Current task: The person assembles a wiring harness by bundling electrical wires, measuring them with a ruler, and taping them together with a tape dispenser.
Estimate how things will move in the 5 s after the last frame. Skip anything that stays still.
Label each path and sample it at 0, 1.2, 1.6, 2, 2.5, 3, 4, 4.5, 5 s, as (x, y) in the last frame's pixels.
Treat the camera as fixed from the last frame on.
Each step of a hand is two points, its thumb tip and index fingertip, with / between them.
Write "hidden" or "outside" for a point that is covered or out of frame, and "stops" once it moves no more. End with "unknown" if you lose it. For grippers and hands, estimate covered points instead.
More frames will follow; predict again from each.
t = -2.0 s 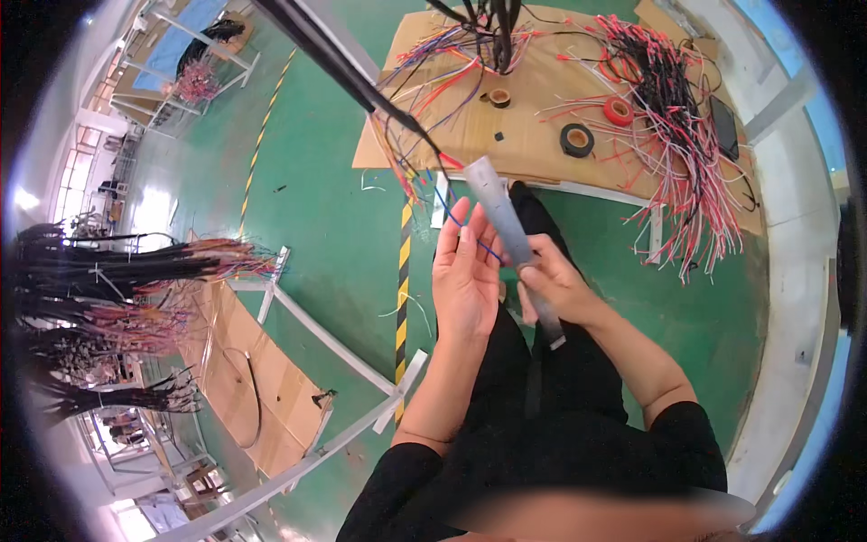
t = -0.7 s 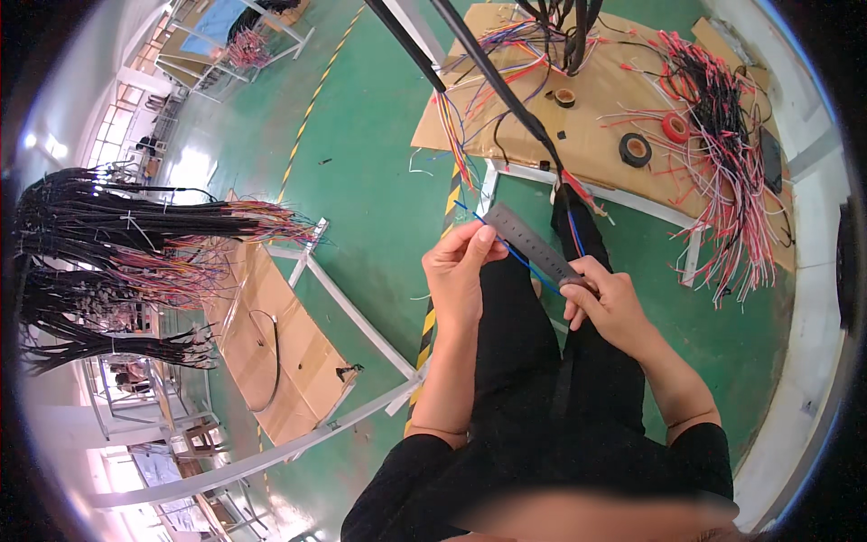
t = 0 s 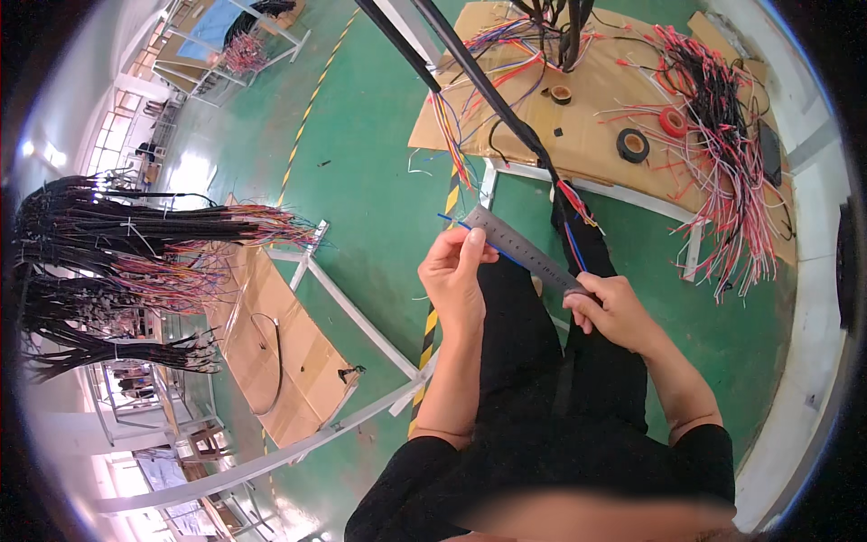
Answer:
steel ruler: (531, 255) (577, 286) (576, 292) (573, 295) (596, 247) (672, 157) stops
red tape roll: (672, 122) (672, 122) (672, 122) (672, 122) (672, 122) (666, 120) (469, 300) (486, 320) (501, 320)
black taped cable with blue and red wires: (553, 173) (558, 202) (554, 210) (550, 219) (517, 145) (471, 144) (486, 177) (483, 188) (490, 167)
left hand: (473, 230)/(477, 230) (520, 268)/(531, 265) (517, 279)/(535, 282) (518, 288)/(529, 293) (499, 279)/(498, 277) (448, 258)/(448, 258) (470, 310)/(465, 310) (476, 313)/(473, 316) (485, 304)/(476, 309)
right hand: (570, 296)/(576, 306) (575, 295)/(582, 318) (573, 305)/(581, 326) (571, 305)/(579, 327) (616, 270)/(606, 248) (670, 131)/(671, 125) (488, 323)/(465, 270) (511, 341)/(480, 299) (508, 330)/(501, 298)

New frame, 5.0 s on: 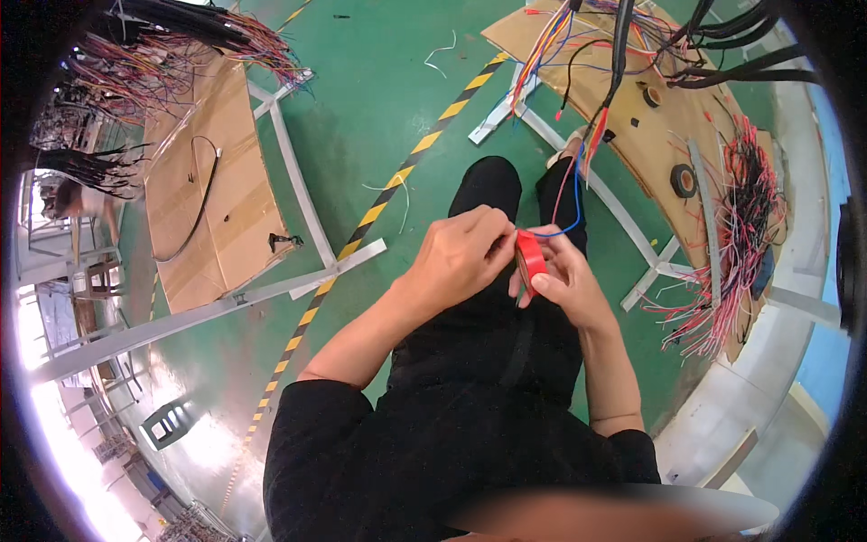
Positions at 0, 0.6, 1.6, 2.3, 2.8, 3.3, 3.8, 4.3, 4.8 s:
red tape roll: (531, 260) (515, 261) (517, 368) (703, 226) stops
black taped cable with blue and red wires: (604, 107) (593, 95) (587, 99) (579, 76) (576, 87) (618, 81) (607, 72) (593, 62) (576, 50)
black sleeved cable with multicoloured wires: (571, 4) (571, 4) (571, 4) (571, 4) (571, 4) (581, 3) (550, 99) (595, 115) (682, 228)
left hand: (510, 233)/(499, 234) (495, 241)/(496, 233) (490, 218)/(493, 213) (529, 225)/(524, 224) (557, 247)/(553, 246) outside (530, 188)/(522, 182) (474, 263)/(465, 251) (471, 281)/(484, 221)
right hand: (536, 276)/(521, 234) (523, 254)/(507, 215) (491, 348)/(496, 358) (673, 198)/(688, 184) (544, 197)/(542, 184) (595, 186)/(602, 171) (547, 147)/(560, 106) (590, 111)/(561, 131) (674, 231)/(647, 256)

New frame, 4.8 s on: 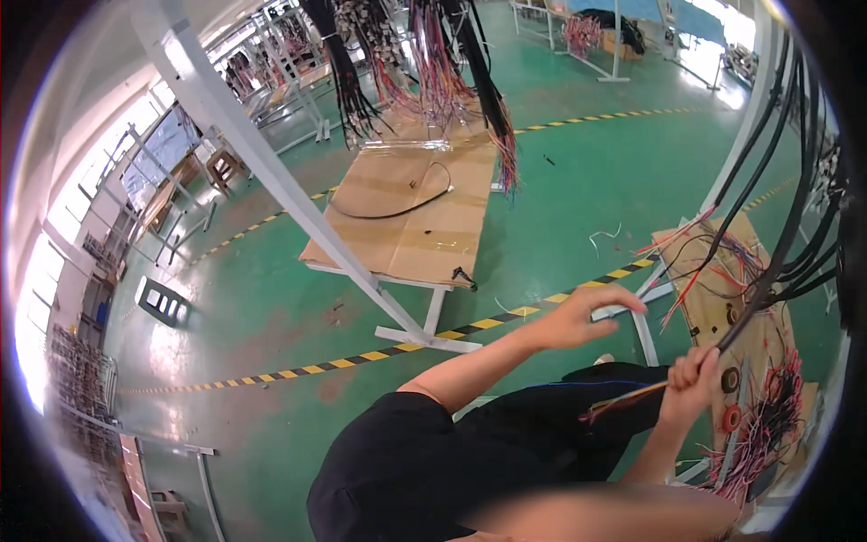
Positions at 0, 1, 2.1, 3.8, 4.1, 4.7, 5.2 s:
black sleeved cable with multicoloured wires: (721, 347) (687, 288) (702, 260) (699, 289) (699, 293) (687, 295) (677, 291)
left hand: (623, 331)/(640, 306) (637, 302)/(650, 269) (661, 317)/(654, 337) (609, 321)/(605, 303) (632, 304)/(632, 288) (674, 302)/(673, 296) (635, 291)/(630, 306)
right hand: (717, 350)/(700, 362) (695, 297)/(678, 305) (703, 251)/(690, 282) (671, 302)/(667, 304) (671, 306)/(667, 307) (663, 317)/(664, 313) (659, 318)/(653, 321)

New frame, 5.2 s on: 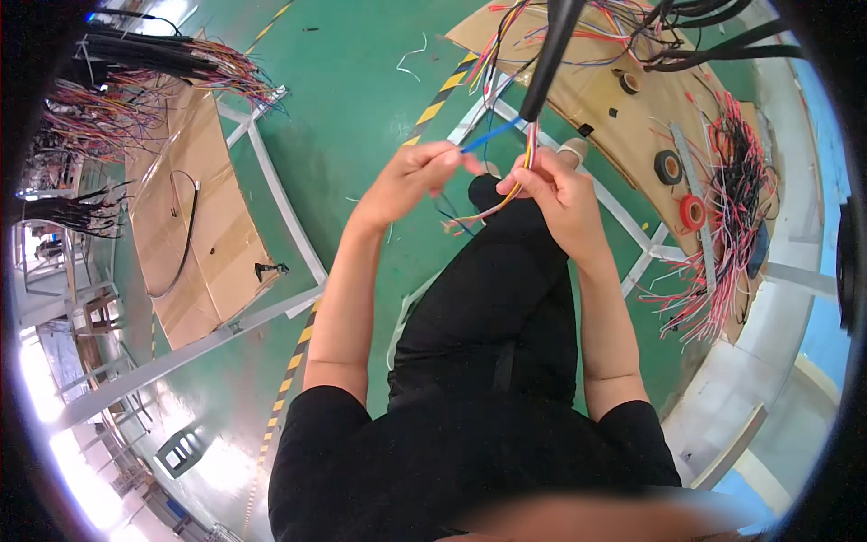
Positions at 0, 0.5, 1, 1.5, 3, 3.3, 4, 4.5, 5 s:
black sleeved cable with multicoloured wires: (528, 117) (565, 80) (573, 86) (558, 109) (553, 114) (554, 116) (554, 110) stops
left hand: (456, 153)/(468, 169) (419, 205)/(416, 191) (502, 265)/(500, 267) (499, 279)/(497, 285) (497, 281)/(499, 285) (495, 277)/(495, 279) (495, 278)/(497, 278) (495, 280)/(498, 280) (493, 272)/(494, 275)
right hand: (520, 170)/(513, 175) (493, 189)/(487, 192) (506, 241)/(498, 235) (511, 254)/(504, 255) (516, 248)/(518, 243) (516, 246)/(517, 238) (516, 244)/(513, 238) (513, 245)/(511, 237) (509, 254)/(506, 245)

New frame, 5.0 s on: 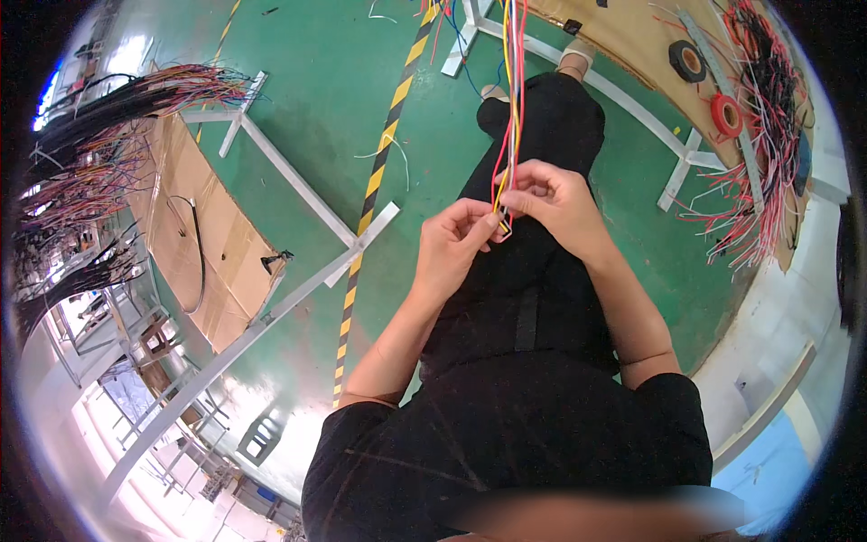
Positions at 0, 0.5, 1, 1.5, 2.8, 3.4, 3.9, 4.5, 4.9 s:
black sleeved cable with multicoloured wires: (515, 7) (503, 9) (502, 9) (510, 11) (500, 12) (494, 13) (510, 13) stops
right hand: (509, 191)/(504, 180) (503, 198)/(503, 199) (497, 196)/(497, 195) (499, 194)/(507, 201) (501, 192)/(497, 183) (495, 198)/(495, 187) (499, 200)/(500, 187) (518, 185)/(501, 173) (509, 178)/(499, 153)

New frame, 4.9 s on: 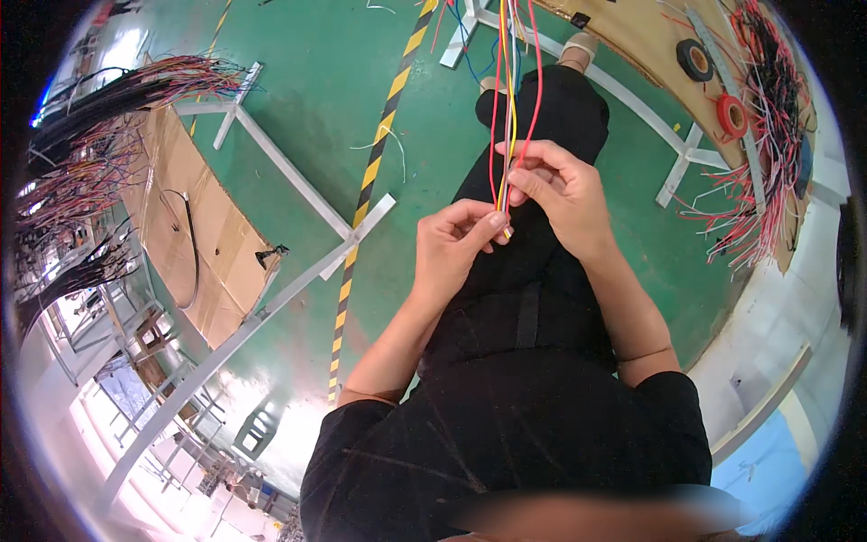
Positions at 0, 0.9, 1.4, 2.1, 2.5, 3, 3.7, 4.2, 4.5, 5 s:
black sleeved cable with multicoloured wires: (515, 7) (522, 6) (525, 5) outside outside outside (274, 150) (395, 25) (365, 13) outside
left hand: (499, 212)/(502, 217) (494, 223)/(504, 224) (491, 223)/(507, 223) (494, 229)/(498, 232) (474, 236)/(479, 243) (389, 323)/(402, 335) (310, 425)/(331, 430) (302, 417)/(323, 420) (292, 406)/(317, 411) (277, 395)/(306, 403)
right hand: (514, 173)/(503, 146) (500, 209)/(495, 210) (503, 205)/(499, 206) (496, 223)/(488, 221) (479, 199)/(480, 202) (435, 300)/(428, 292) (385, 294)/(385, 289) (402, 279)/(414, 234) (407, 243)/(411, 219) (443, 207)/(413, 179)

